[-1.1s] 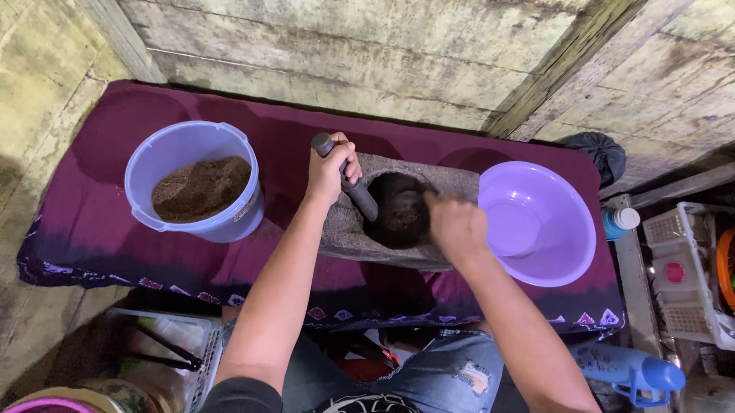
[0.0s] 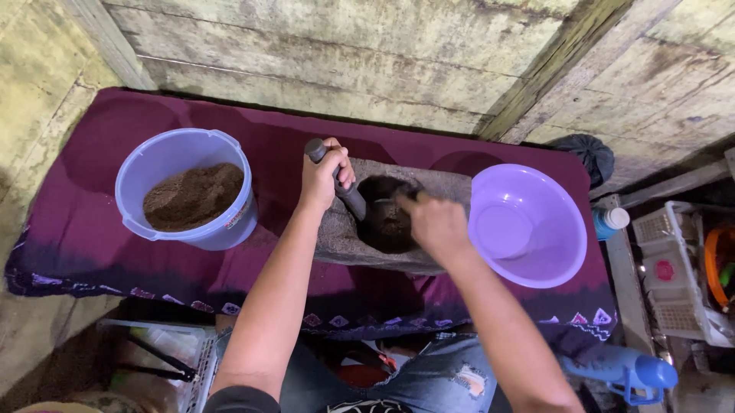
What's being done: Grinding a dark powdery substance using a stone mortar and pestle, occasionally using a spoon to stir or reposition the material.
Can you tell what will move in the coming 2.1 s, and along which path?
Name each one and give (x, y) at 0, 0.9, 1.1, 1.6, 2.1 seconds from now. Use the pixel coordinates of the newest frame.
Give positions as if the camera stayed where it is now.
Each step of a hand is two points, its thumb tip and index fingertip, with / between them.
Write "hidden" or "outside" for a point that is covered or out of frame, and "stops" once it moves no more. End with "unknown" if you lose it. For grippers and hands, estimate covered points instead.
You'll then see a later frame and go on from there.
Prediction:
metal spoon: (393, 201) (394, 199) (410, 178) (405, 201) (399, 180)
right hand: (420, 210)/(400, 204) (420, 205)/(403, 204) (441, 191)/(422, 183) (431, 218)/(417, 213) (422, 199)/(409, 188)

